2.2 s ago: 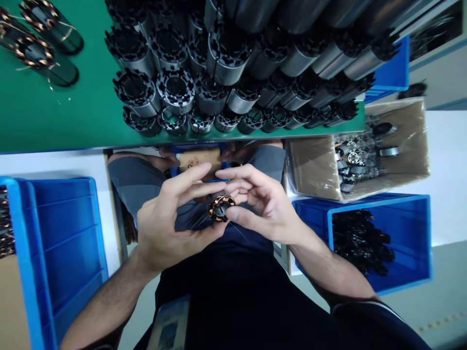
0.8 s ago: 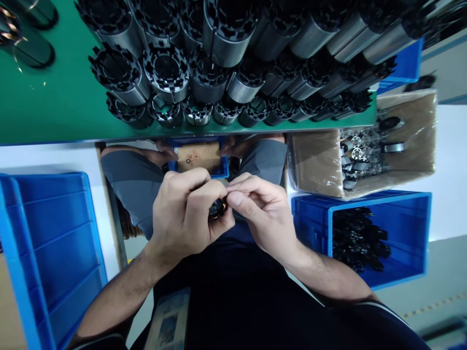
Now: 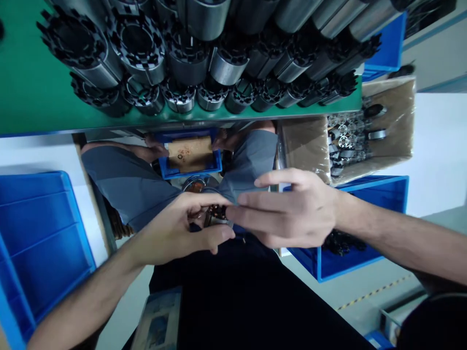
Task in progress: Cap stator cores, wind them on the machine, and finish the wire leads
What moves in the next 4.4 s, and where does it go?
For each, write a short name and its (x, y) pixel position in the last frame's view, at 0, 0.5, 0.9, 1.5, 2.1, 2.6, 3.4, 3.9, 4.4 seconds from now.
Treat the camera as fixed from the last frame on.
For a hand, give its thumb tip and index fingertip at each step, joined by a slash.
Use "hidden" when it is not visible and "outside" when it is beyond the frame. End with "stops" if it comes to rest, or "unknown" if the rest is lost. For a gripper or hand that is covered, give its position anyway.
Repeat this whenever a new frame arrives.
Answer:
copper-wound stator core: (216, 215) (223, 212) (221, 206) (215, 214) (33, 62) stops
copper-wound stator core: outside outside outside outside outside hidden (225, 161) (211, 182) (214, 185)
left hand: (230, 224)/(241, 220) (226, 214)/(233, 205) (218, 209)/(226, 215) (213, 215)/(222, 212) (17, 68)/outside unknown
right hand: (228, 225)/(246, 206) (228, 229)/(254, 228) (239, 231)/(250, 221) (227, 232)/(255, 228) (233, 222)/(214, 220) (223, 217)/(214, 223) (209, 184)/(205, 136) (192, 194)/(184, 146) (196, 209)/(201, 147)

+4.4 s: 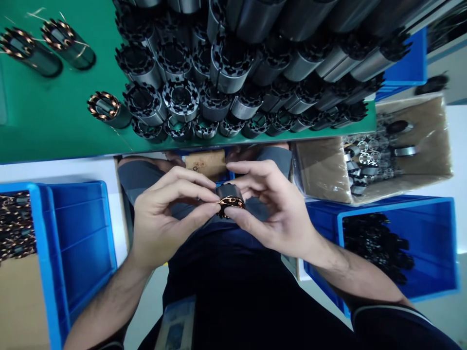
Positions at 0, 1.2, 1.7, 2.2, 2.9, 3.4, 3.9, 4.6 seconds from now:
copper-wound stator core: (230, 200) (213, 203) (211, 200) (209, 196) (207, 193) (211, 199) (214, 201) (208, 205)
left hand: (219, 200)/(218, 201) (227, 216)/(199, 167) unknown
right hand: (215, 221)/(221, 169) (226, 203)/(241, 196) (221, 200)/(227, 206) (219, 191)/(217, 198) (218, 188)/(216, 193) (212, 206)/(216, 205) (217, 214)/(219, 200) (238, 180)/(244, 186)

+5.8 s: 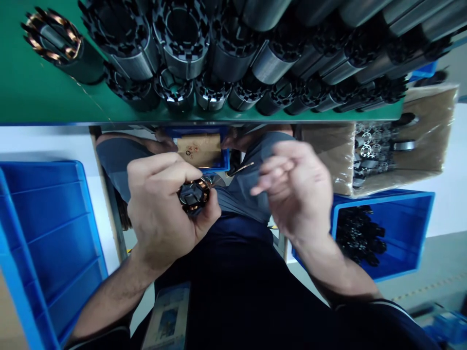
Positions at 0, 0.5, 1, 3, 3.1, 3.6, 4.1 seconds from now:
copper-wound stator core: (194, 195) (200, 194) (203, 189) (231, 219) (232, 218) (226, 217) (84, 180)
left hand: (217, 189)/(198, 182) (216, 185)/(205, 182) (219, 181)/(207, 175) (221, 222)/(241, 232) (222, 226)/(245, 238) (216, 225)/(235, 239) (96, 184)/(93, 186)
right hand: (266, 172)/(261, 157) (244, 156)/(247, 159) (203, 187)/(211, 176) (244, 239)/(256, 234) (240, 241)/(254, 236) (245, 242)/(255, 233) (275, 199)/(269, 202)

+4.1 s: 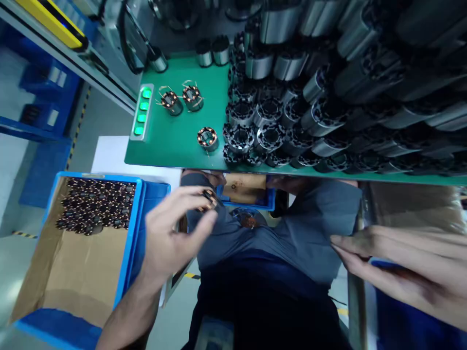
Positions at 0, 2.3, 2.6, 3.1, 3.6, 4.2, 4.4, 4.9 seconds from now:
copper-wound stator core: (207, 201) (189, 138) stops
copper-wound stator core: (171, 102) (306, 209) (303, 218) (307, 255) (304, 239) (268, 244) (261, 236) (260, 234)
left hand: (209, 205)/(211, 206) (255, 233)/(266, 231) (274, 220)/(268, 212) (280, 228)/(279, 222) (260, 221)/(257, 221) (285, 240)/(286, 227) (279, 230)/(265, 211) (282, 227)/(275, 216)
right hand: (340, 252)/(332, 253) (318, 221)/(291, 191) (300, 232)/(297, 195) (324, 251)/(281, 198) (308, 242)/(296, 199) (318, 224)/(317, 226) (333, 238)/(329, 218) (327, 234)/(325, 219)

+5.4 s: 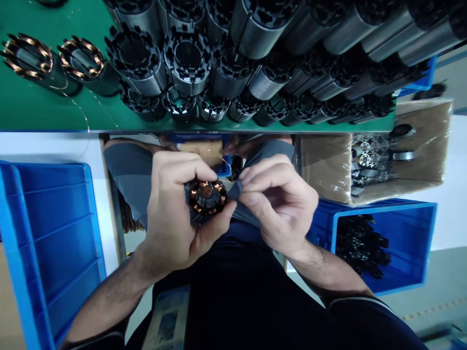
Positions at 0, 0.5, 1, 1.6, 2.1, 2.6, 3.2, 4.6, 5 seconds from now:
copper-wound stator core: (207, 195) (217, 202) (221, 209) (225, 219) (226, 215) (226, 216) (178, 204) outside outside
copper-wound stator core: outside outside outside outside outside outside outside (238, 192) (244, 174)
left hand: (240, 201)/(212, 177) (229, 195)/(226, 186) (223, 191)/(230, 205) (236, 230)/(246, 214) (230, 219)/(239, 203) (233, 220)/(237, 206) (176, 207)/(172, 206) (226, 223)/(211, 174) (203, 199)/(205, 201)
right hand: (232, 194)/(235, 196) (218, 203)/(222, 189) (243, 213)/(245, 222) (272, 244)/(266, 228) (255, 232)/(281, 234) (252, 225)/(291, 233) (277, 210)/(278, 201) (235, 218)/(192, 146) (240, 180)/(216, 144)

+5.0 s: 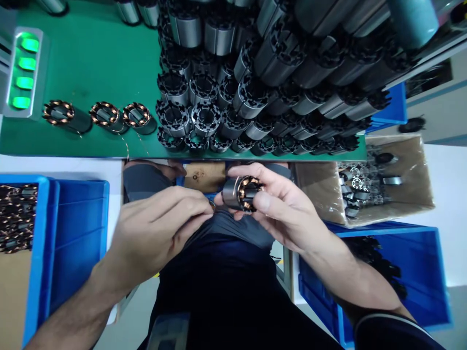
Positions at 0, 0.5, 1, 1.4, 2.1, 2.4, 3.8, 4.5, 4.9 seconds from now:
copper-wound stator core: (243, 193) (235, 190) (231, 200) (228, 204) (223, 211) (221, 213) (241, 227) (247, 235) (251, 229)
left hand: (211, 212)/(213, 214) (225, 194)/(221, 202) (221, 200)/(223, 208) (238, 233)/(219, 196) unknown
right hand: (239, 196)/(223, 171) (222, 210)/(231, 172) (223, 227)/(227, 182) (218, 231)/(229, 177) (271, 192)/(266, 192) (229, 225)/(235, 225) (240, 226)/(249, 234) (239, 240)/(251, 243) (245, 244)/(256, 245)

